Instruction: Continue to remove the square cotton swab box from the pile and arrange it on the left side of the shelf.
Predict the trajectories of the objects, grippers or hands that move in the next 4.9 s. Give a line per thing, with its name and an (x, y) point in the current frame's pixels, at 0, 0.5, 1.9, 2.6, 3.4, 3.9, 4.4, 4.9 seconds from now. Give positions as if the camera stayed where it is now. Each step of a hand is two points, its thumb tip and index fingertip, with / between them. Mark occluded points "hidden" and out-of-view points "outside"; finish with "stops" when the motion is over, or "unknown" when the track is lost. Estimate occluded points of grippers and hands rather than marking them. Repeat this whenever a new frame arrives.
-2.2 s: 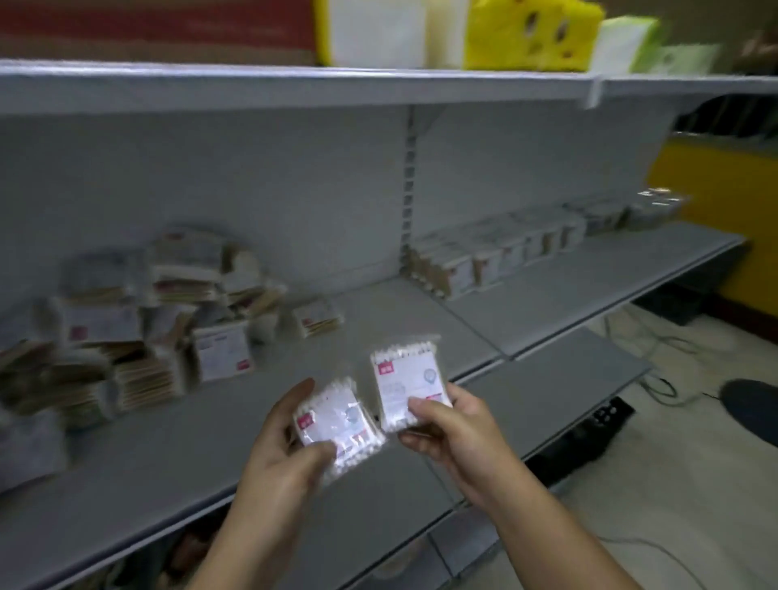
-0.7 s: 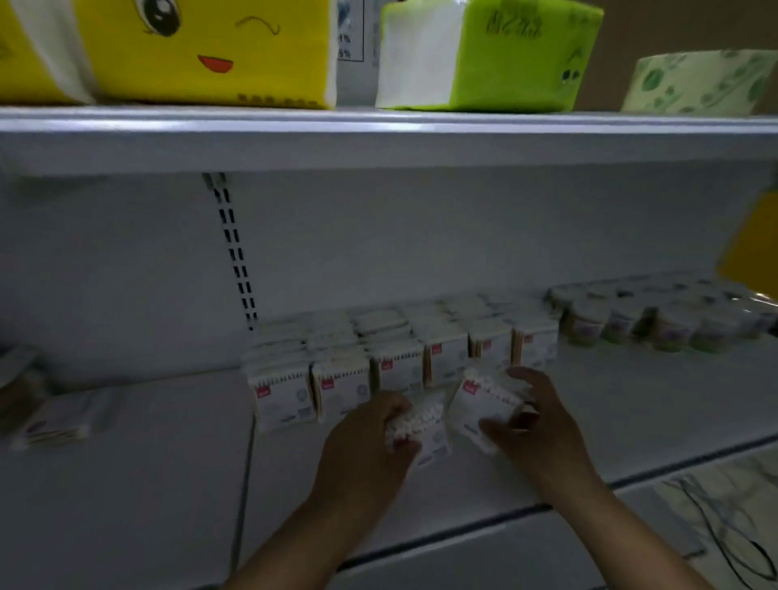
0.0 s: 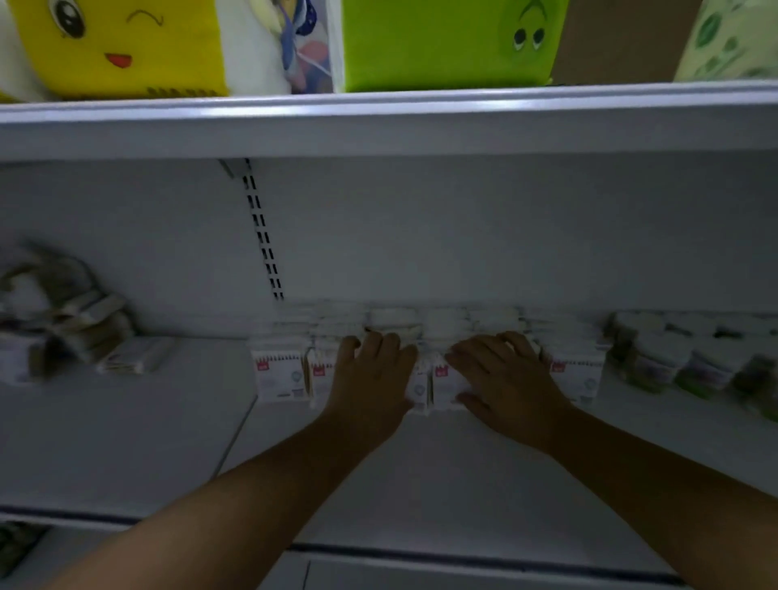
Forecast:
square cotton swab pack with red logo: (415, 381) (412, 382) hidden hidden (398, 380) stops
square cotton swab pack with red logo: hidden hidden outside outside outside (95, 510) (389, 474) (530, 391)
square cotton swab pack with red logo: hidden hidden outside outside outside outside (489, 510) (597, 414)
left hand: (405, 420)/(397, 362) (400, 432)/(381, 354) outside outside outside (120, 492)/(136, 456) (403, 458)/(405, 426) (533, 378)/(532, 344)
right hand: (463, 388)/(454, 356) (458, 397)/(460, 353) outside outside outside outside/(253, 540) (499, 500)/(540, 502) (606, 420)/(630, 382)

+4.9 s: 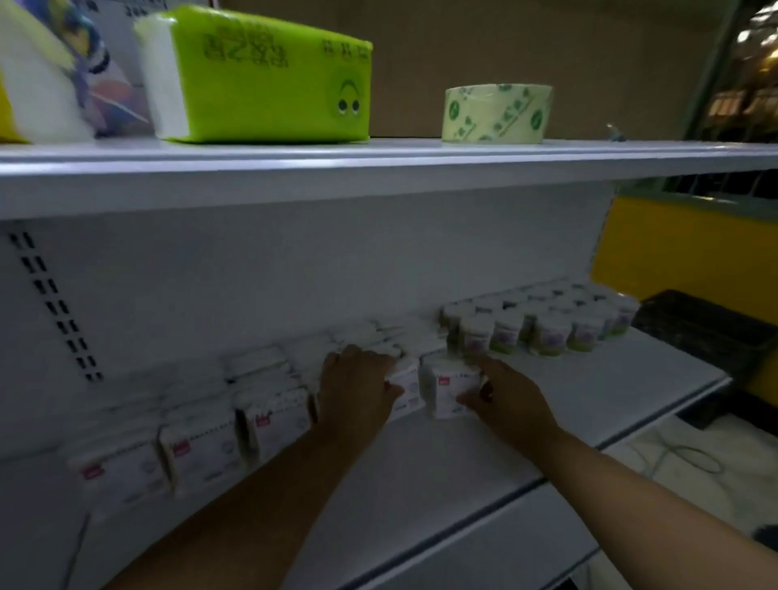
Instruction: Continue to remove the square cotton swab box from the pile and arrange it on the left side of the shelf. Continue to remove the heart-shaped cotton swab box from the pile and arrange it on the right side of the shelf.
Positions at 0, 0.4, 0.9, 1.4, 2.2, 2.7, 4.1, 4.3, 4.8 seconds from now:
square cotton swab pack with red logo: (453, 388) (436, 373) hidden hidden hidden hidden hidden hidden hidden
left hand: (402, 376)/(394, 348) (383, 406)/(373, 373) (342, 398)/(321, 344) outside unknown
right hand: (459, 391)/(467, 356) (441, 380)/(441, 364) (387, 425)/(376, 397) outside unknown

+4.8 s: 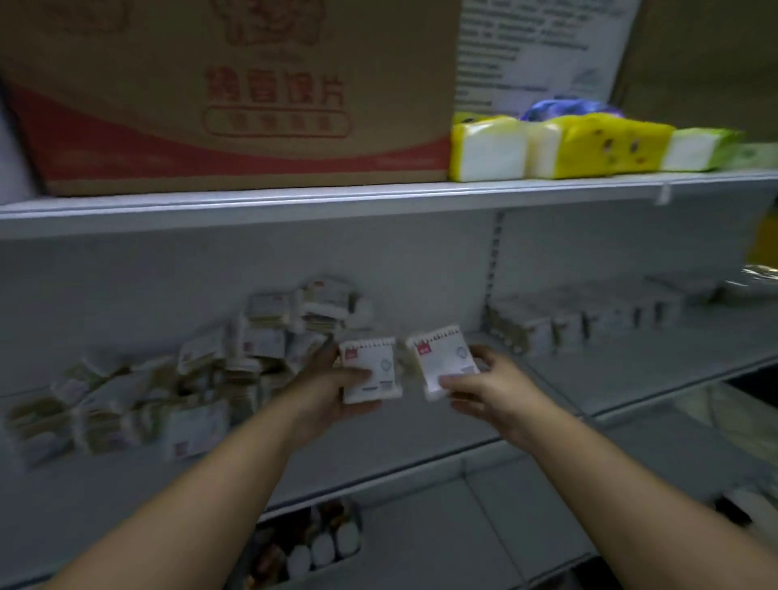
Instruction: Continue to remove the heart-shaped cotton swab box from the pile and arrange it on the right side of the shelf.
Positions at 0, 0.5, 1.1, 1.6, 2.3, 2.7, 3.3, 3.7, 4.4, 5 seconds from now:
square cotton swab pack with red logo: (370, 370) (541, 378) (559, 345) (552, 341) stops
square cotton swab pack with red logo: (442, 360) (605, 388) (603, 350) (582, 336) stops
heart-shaped cotton swab box: hidden hidden hidden hidden hidden hidden (51, 437) (51, 437) (27, 440) (1, 444)
left hand: (368, 373)/(369, 351) (539, 394)/(534, 373) (550, 356)/(539, 344) (546, 349)/(534, 345) (567, 352)/(510, 335) (444, 388)/(406, 347) (165, 520)/(127, 478) outside (23, 442)/(33, 427) (3, 399)/(30, 415)
right hand: (438, 379)/(445, 356) (604, 403)/(607, 397) (609, 358)/(613, 362) (586, 342)/(590, 342) (600, 343)/(619, 357) (483, 400)/(462, 366) (240, 464)/(231, 432) (164, 465)/(142, 461) (129, 462)/(107, 433) (115, 426)/(107, 413)

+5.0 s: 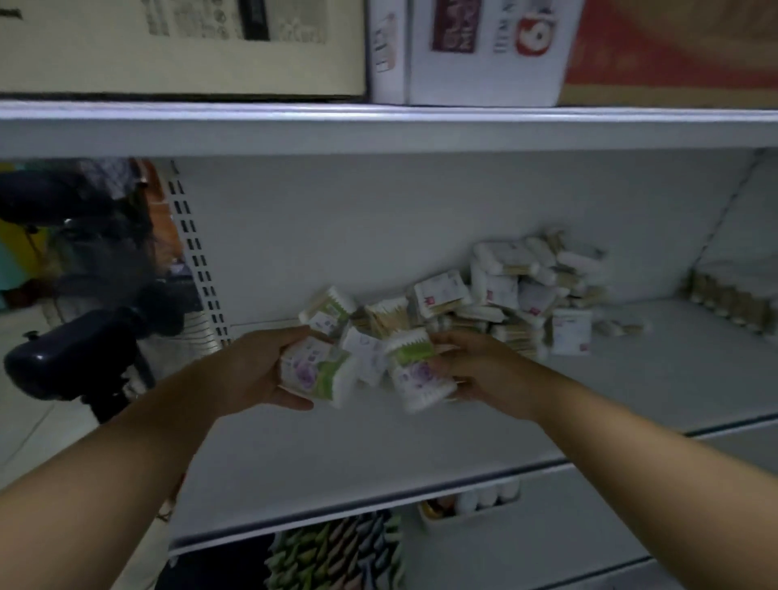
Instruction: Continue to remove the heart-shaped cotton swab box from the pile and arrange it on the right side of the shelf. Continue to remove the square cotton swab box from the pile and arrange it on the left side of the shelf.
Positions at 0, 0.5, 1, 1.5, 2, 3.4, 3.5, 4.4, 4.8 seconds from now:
heart-shaped cotton swab box: (319, 371) (656, 419) outside outside outside outside stops
heart-shaped cotton swab box: (417, 369) outside outside outside outside outside stops
left hand: (309, 328)/(327, 345) (652, 372)/(662, 401) outside outside outside outside outside outside outside
right hand: (426, 364)/(415, 351) outside/(769, 367) outside outside outside outside outside outside outside

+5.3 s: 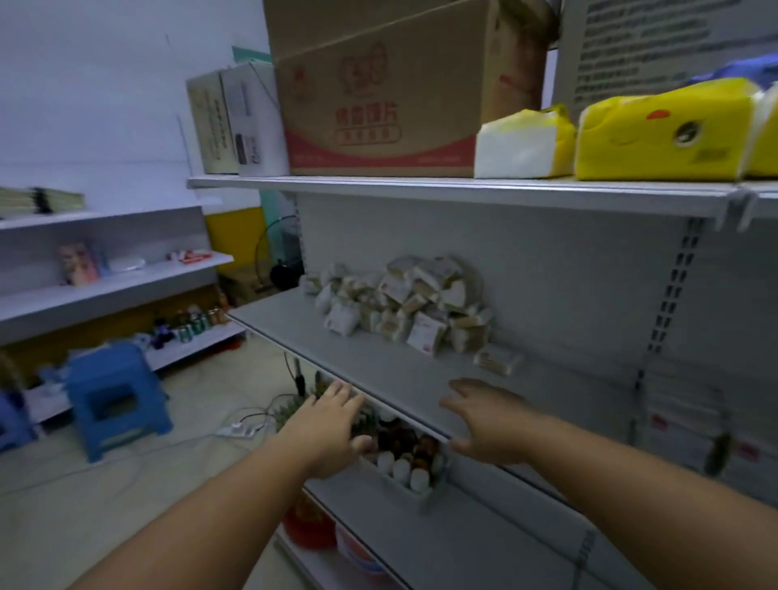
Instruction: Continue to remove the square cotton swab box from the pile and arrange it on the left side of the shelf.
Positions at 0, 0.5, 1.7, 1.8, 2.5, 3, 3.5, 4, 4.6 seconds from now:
square cotton swab pack with red logo: (343, 317) (343, 317) (349, 328) (376, 344) (668, 523) outside outside outside outside
square cotton swab pack with red logo: (425, 333) (425, 333) (423, 343) (432, 357) outside outside outside outside outside
left hand: (375, 431)/(367, 384) (323, 334)/(320, 318) (349, 329)/(356, 319) (375, 346)/(386, 334) (665, 520)/(657, 473) outside outside outside (397, 417)/(407, 370)
right hand: (442, 437)/(435, 388) (423, 352)/(436, 339) (412, 355)/(428, 337) (430, 364)/(440, 353) outside outside outside outside (461, 439)/(463, 399)

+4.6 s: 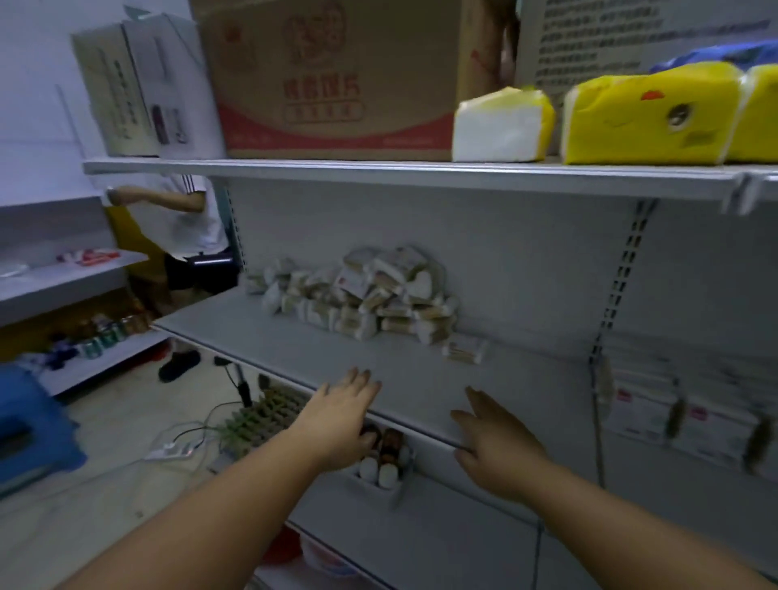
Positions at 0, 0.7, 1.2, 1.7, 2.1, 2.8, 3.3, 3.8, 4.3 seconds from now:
square cotton swab pack with red logo: (360, 258) (360, 258) (362, 258) (341, 235) (379, 331) (680, 474) outside outside outside
square cotton swab pack with red logo: hidden (393, 261) (385, 245) (403, 264) (420, 349) outside outside outside outside
left hand: (380, 425)/(384, 371) (340, 279)/(333, 263) (367, 260)/(356, 260) (346, 239)/(336, 230) (383, 344)/(391, 333) (661, 487)/(663, 454) outside outside outside
right hand: (450, 438)/(446, 396) (393, 279)/(417, 251) (376, 266)/(401, 224) (397, 286)/(427, 250) (407, 374)/(422, 365) outside outside outside outside

